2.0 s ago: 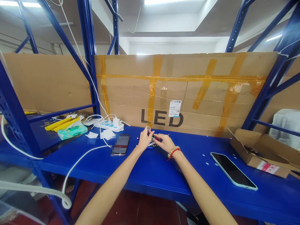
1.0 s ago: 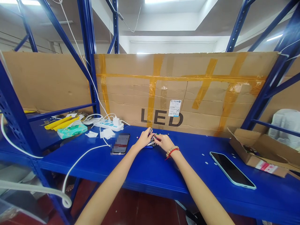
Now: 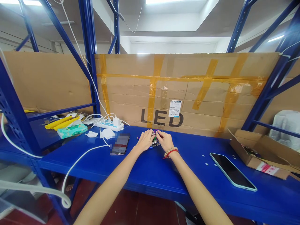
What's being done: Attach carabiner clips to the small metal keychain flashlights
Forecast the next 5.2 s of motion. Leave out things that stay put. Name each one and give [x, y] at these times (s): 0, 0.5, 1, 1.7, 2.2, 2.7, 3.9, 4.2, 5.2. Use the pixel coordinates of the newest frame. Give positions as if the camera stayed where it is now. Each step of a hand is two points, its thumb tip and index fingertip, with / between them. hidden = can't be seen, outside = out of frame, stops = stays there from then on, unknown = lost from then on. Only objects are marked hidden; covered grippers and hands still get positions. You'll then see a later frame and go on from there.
purple keychain flashlight: [156, 133] [154, 133] [165, 131] [179, 134] [189, 136] stops
left hand: [154, 134]/[153, 136] [152, 134]/[152, 136] [154, 133]/[154, 133] [150, 134]/[148, 138] [152, 136]/[152, 139] [147, 133]/[148, 134] [149, 133]/[151, 135] [147, 130]/[151, 131] [145, 135]/[146, 137]
right hand: [157, 132]/[154, 135] [155, 133]/[152, 136] [170, 129]/[169, 130] unknown

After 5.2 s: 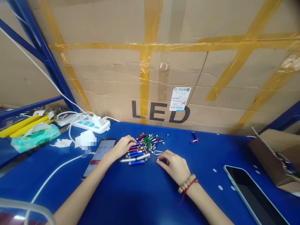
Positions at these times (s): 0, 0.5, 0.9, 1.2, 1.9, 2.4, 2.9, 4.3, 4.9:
purple keychain flashlight: hidden [141, 137] [149, 158] [150, 158] [148, 157] [151, 159] hidden [154, 157] [146, 149]
left hand: [135, 141]/[136, 143] [143, 140]/[145, 137] [154, 159]/[158, 159] [153, 159]/[157, 158] [151, 158]/[156, 159] [149, 158]/[155, 159] [143, 152]/[152, 153] [153, 159]/[157, 156] [148, 150]/[150, 148]
right hand: [159, 160]/[158, 161] [157, 158]/[155, 159] [159, 161]/[157, 160] [159, 161]/[155, 159] [156, 160]/[154, 159] [157, 161]/[156, 157] [157, 164]/[155, 159] [158, 161]/[158, 160] [157, 159]/[156, 152]

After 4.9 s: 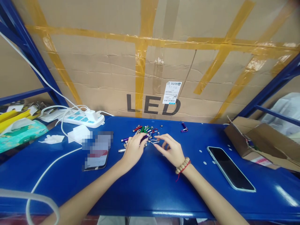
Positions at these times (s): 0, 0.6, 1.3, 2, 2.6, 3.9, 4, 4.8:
purple keychain flashlight: [145, 137] [141, 134] [145, 138] [149, 142] [147, 142] stops
left hand: [146, 138]/[148, 136] [145, 133]/[147, 132] [149, 138]/[151, 137] [152, 143]/[154, 142] [148, 142]/[151, 141] [149, 140]/[153, 140] [149, 140]/[152, 139] [149, 140]/[150, 139]
right hand: [156, 144]/[155, 139] [149, 150]/[146, 146] [154, 150]/[153, 150] [159, 145]/[154, 143] [155, 146]/[152, 143] [151, 150]/[150, 150] [153, 147]/[152, 147] [152, 147]/[150, 145]

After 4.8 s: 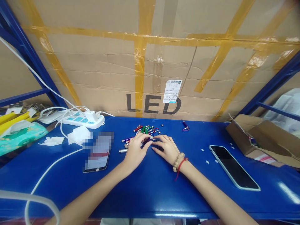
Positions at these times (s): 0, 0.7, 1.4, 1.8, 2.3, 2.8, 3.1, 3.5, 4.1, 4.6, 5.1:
purple keychain flashlight: [147, 141] [150, 144] [140, 135] [141, 134] [154, 150] [153, 146] [156, 145] [156, 147] [155, 146] [151, 145] [142, 143]
left hand: [150, 140]/[151, 139] [154, 145]/[156, 142] [146, 134]/[148, 133] [146, 132]/[148, 131] [159, 148]/[161, 149] [157, 145]/[159, 147] [156, 146]/[161, 144] [156, 148]/[162, 146] [155, 148]/[160, 146] [155, 144]/[156, 150] [147, 133]/[148, 136]
right hand: [153, 147]/[151, 144] [159, 142]/[155, 141] [162, 138]/[159, 134] [160, 140]/[157, 133] [162, 139]/[160, 137] [162, 135]/[160, 134] [159, 143]/[159, 142] [157, 146]/[158, 147] [156, 143]/[158, 148] [159, 139]/[156, 138] [157, 143]/[156, 143]

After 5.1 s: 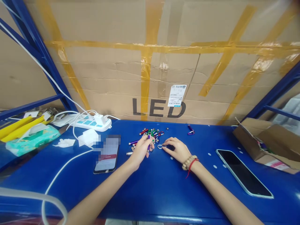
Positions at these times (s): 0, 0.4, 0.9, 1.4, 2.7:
purple keychain flashlight: [149, 146] [147, 138] [139, 139] [139, 144] [138, 154]
left hand: [154, 136]/[155, 139] [152, 136]/[153, 141] [140, 137]/[141, 140] [143, 143]/[143, 148] [146, 149]/[136, 158]
right hand: [163, 146]/[162, 146] [160, 148]/[159, 146] [158, 138]/[160, 140] [158, 139]/[158, 140] [129, 133]/[130, 130]

